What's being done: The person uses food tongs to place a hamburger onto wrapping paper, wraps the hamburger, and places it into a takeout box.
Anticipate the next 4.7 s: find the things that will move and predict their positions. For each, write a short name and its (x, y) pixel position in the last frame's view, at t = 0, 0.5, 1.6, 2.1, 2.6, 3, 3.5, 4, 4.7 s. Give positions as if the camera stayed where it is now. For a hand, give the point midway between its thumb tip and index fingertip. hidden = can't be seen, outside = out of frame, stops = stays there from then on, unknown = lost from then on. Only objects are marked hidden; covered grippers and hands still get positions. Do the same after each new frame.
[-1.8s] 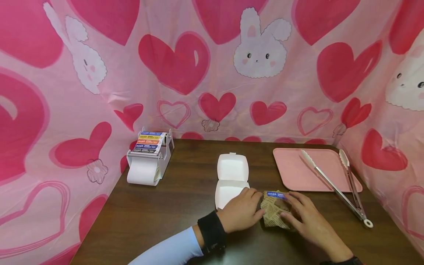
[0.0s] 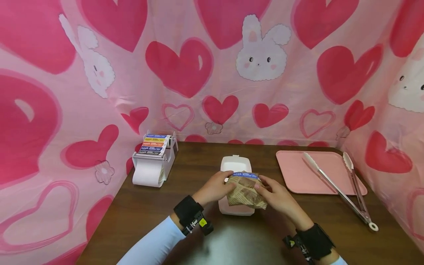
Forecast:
paper-wrapped hamburger with blue label: (245, 190) (237, 195) (235, 199) stops
left hand: (233, 179) (226, 186) (221, 195) stops
right hand: (256, 182) (246, 188) (251, 201) (247, 203) (247, 199) (244, 200) (243, 202) (244, 202) (244, 208)

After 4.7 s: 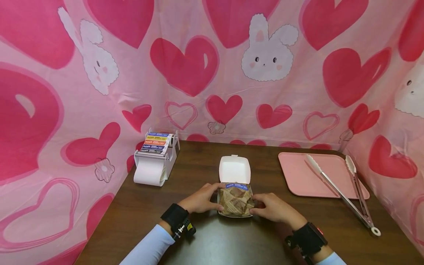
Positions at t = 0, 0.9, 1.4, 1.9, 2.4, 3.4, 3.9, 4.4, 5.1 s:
white clamshell takeout box with red printed lid: (235, 187) (235, 187) (235, 187) (236, 186) (236, 185) (236, 197) stops
left hand: (222, 199) (218, 186) (217, 167) (220, 164) (221, 158) (226, 195) (225, 206) (225, 203) (224, 196)
right hand: (247, 210) (255, 193) (248, 169) (247, 165) (248, 161) (245, 196) (244, 205) (243, 205) (245, 197)

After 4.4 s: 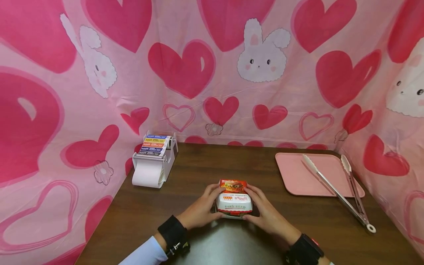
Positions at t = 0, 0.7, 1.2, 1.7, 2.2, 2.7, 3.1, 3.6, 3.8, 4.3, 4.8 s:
left hand: (223, 203) (221, 195) (221, 192) (221, 191) stops
right hand: (241, 204) (242, 197) (243, 194) (243, 195) (243, 195) (244, 194) (243, 196) (240, 192) (241, 191) (238, 191) (236, 192)

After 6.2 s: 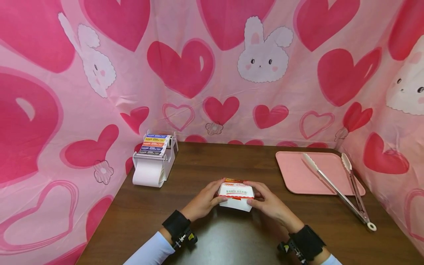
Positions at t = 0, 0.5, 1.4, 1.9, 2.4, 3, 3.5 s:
left hand: (223, 191) (223, 191) (224, 191) (225, 191) (224, 191) (223, 193) (223, 204)
right hand: (243, 193) (243, 195) (243, 194) (239, 194) (240, 193) (243, 197) (243, 208)

